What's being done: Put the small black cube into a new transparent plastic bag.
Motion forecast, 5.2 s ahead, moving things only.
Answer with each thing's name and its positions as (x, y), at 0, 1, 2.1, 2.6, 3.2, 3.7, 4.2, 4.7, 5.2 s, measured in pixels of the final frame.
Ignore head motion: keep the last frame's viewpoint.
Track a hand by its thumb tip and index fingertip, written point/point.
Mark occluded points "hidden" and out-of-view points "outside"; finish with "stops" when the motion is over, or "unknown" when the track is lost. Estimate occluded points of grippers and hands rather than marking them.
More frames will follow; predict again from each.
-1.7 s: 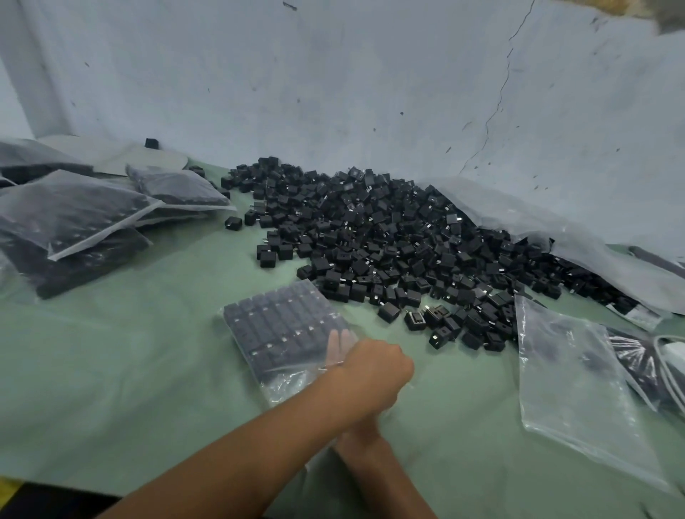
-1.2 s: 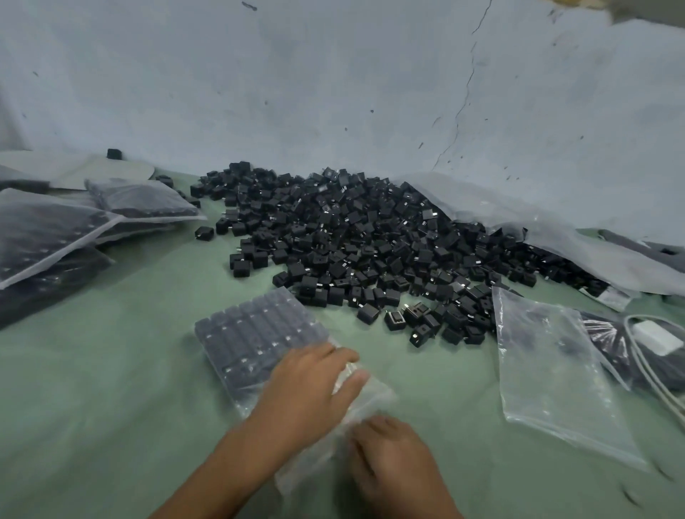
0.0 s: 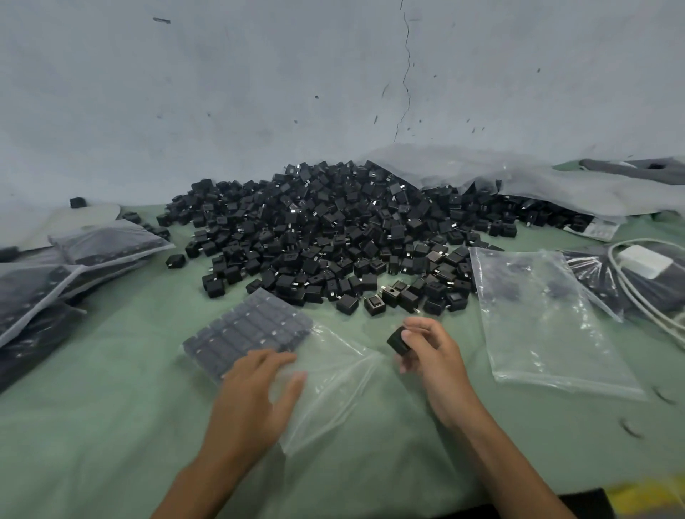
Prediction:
clear zip bag partly filled with black cubes: (280, 358) (261, 358) (270, 362) (270, 362) (273, 361) (273, 363) (279, 364) stops
small black cube charger: (400, 341) hidden (262, 385) (260, 396) stops
small black cube charger: (347, 305) (347, 305) (347, 305) (347, 305) (347, 305) (347, 305) (347, 305) (346, 298) (361, 435)
left hand: (297, 373)/(290, 360) (318, 363)/(317, 358) (215, 356)/(214, 337) (221, 357)/(216, 337) (245, 373)/(218, 336) (248, 381)/(219, 339) stops
right hand: (403, 333)/(401, 323) (300, 389)/(287, 402) (267, 399)/(258, 377) (263, 401)/(253, 393) (263, 402)/(256, 393) (255, 403)/(250, 411) (363, 363)/(347, 374) (341, 302)/(347, 298) (365, 419)/(347, 422)

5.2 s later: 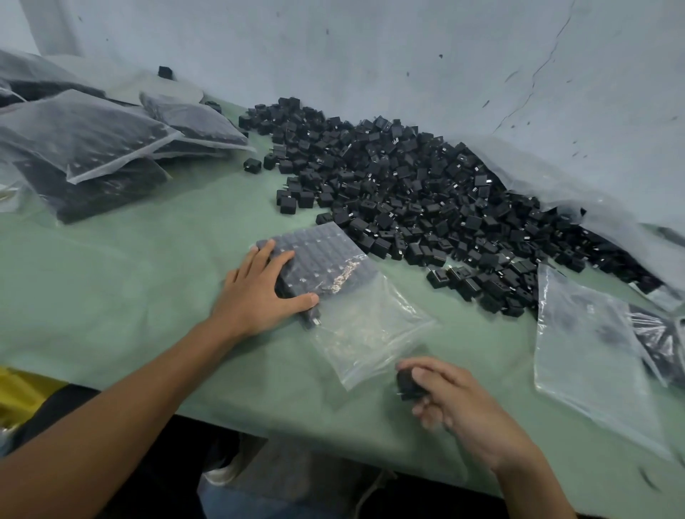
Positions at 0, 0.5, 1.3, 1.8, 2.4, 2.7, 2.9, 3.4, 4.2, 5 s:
small black cube charger: (410, 384) (365, 319) (325, 312) (323, 313) (321, 314) (321, 314) (321, 314) (321, 314) hidden hidden
small black cube charger: (438, 278) (438, 278) (438, 278) (438, 278) (438, 278) (438, 278) (435, 272) (452, 275) (358, 316) (335, 299)
right hand: (417, 373)/(401, 368) (370, 316)/(357, 314) (326, 320)/(326, 303) (328, 315)/(324, 307) (409, 359)/(398, 357) (456, 294)/(451, 277) (432, 278)/(433, 271) (441, 286)/(450, 278) (361, 317)/(352, 311) (335, 320)/(331, 305)

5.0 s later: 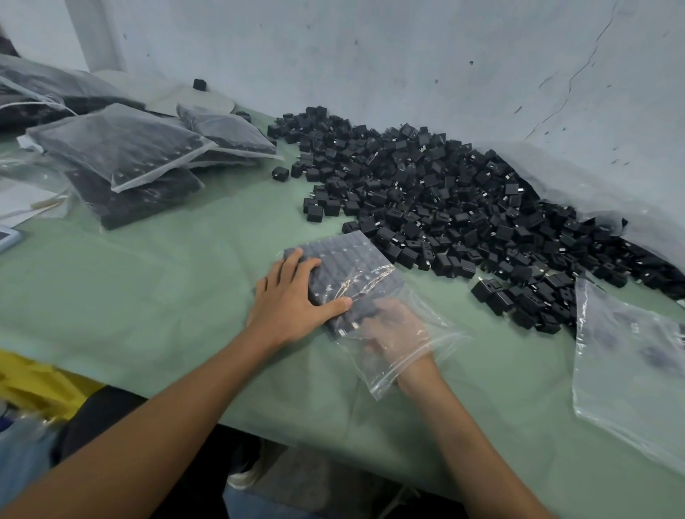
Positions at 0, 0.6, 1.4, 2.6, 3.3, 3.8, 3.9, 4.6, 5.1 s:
small black cube charger: (484, 290) (484, 290) (484, 290) (491, 287) (412, 350) (403, 317) (401, 313) (385, 312) hidden
left hand: (348, 300)/(317, 259) (347, 300)/(317, 261) (369, 294)/(337, 257) (366, 295)/(330, 257) (365, 295)/(332, 257) (366, 295)/(333, 256) (365, 296)/(333, 255) (363, 294)/(333, 255) (373, 285)/(343, 257)
right hand: (362, 331)/(359, 316) (364, 321)/(367, 308) (363, 319)/(362, 311) (482, 289)/(490, 275) (409, 363)/(403, 349) (388, 310)/(389, 312) (389, 306)/(392, 310) (381, 316)/(373, 305) (382, 312)/(385, 291)

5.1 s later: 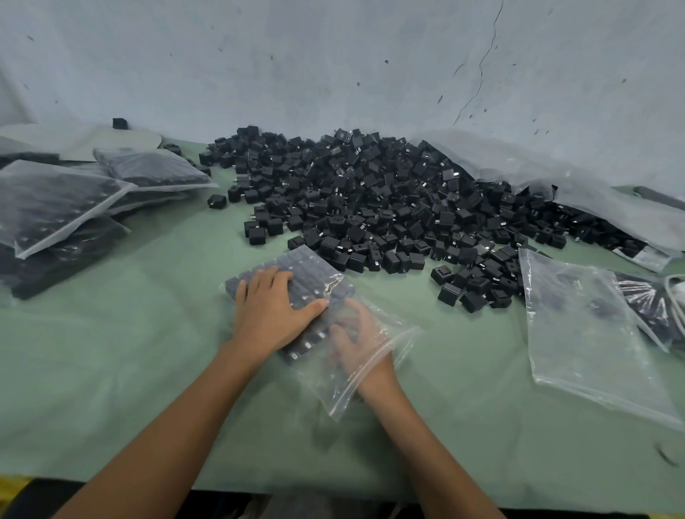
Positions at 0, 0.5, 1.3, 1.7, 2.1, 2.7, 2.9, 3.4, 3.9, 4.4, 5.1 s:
small black cube charger: (449, 294) (449, 294) (452, 294) (445, 287) (437, 362) (362, 330) (351, 326) (344, 318) hidden hidden hidden
right hand: (335, 325)/(331, 304) (332, 324)/(358, 289) (463, 302)/(451, 286) (438, 293)/(443, 275) (445, 364)/(430, 343) (362, 328)/(356, 323) (354, 316)/(344, 316) (346, 318)/(341, 315) (347, 321)/(337, 316) (343, 321)/(338, 312) (340, 316)/(336, 310)

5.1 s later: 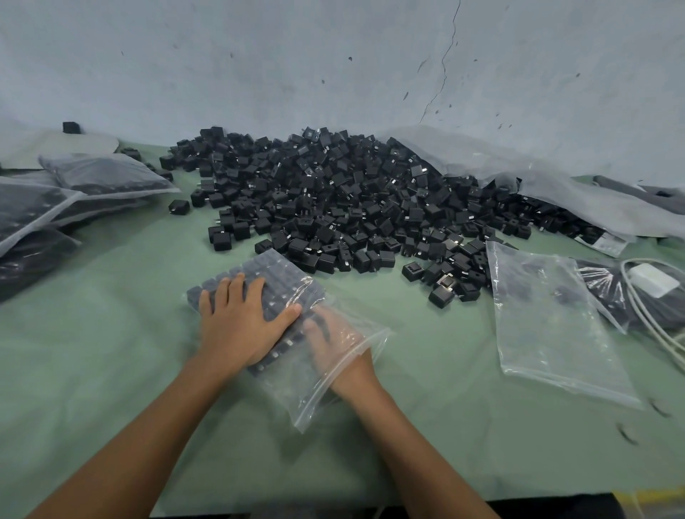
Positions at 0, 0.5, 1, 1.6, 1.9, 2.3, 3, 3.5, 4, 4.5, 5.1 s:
clear zip bag partly filled with black cubes: (285, 330) (288, 329) (287, 328) (273, 314) (269, 316) (272, 320) (273, 316) (271, 320) (273, 317) (270, 313) (268, 312)
small black cube charger: hidden hidden hidden hidden hidden hidden hidden (392, 283) (403, 287) (321, 314) (310, 300)
left hand: (297, 304)/(261, 276) (300, 304)/(261, 275) (312, 298)/(281, 270) (294, 282)/(266, 255) (296, 282)/(269, 259) (297, 282)/(274, 250) stops
right hand: (308, 321)/(305, 314) (298, 328)/(303, 318) (299, 328)/(311, 309) (278, 306)/(288, 299) (328, 345)/(321, 344) (359, 239)/(362, 227) (316, 243)/(314, 229) (385, 305)/(374, 287) (411, 283)/(399, 278) (320, 323)/(312, 311) (317, 303)/(309, 294)

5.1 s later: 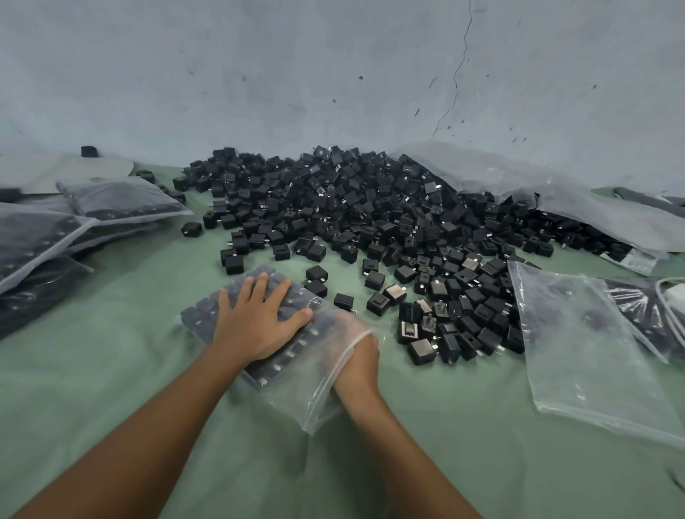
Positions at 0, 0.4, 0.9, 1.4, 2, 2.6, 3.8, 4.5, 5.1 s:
right hand: (332, 330)/(324, 322) (328, 328)/(316, 326) (312, 331)/(308, 321) (322, 376)/(309, 359) (428, 359)/(428, 335) (439, 345)/(435, 324) unknown

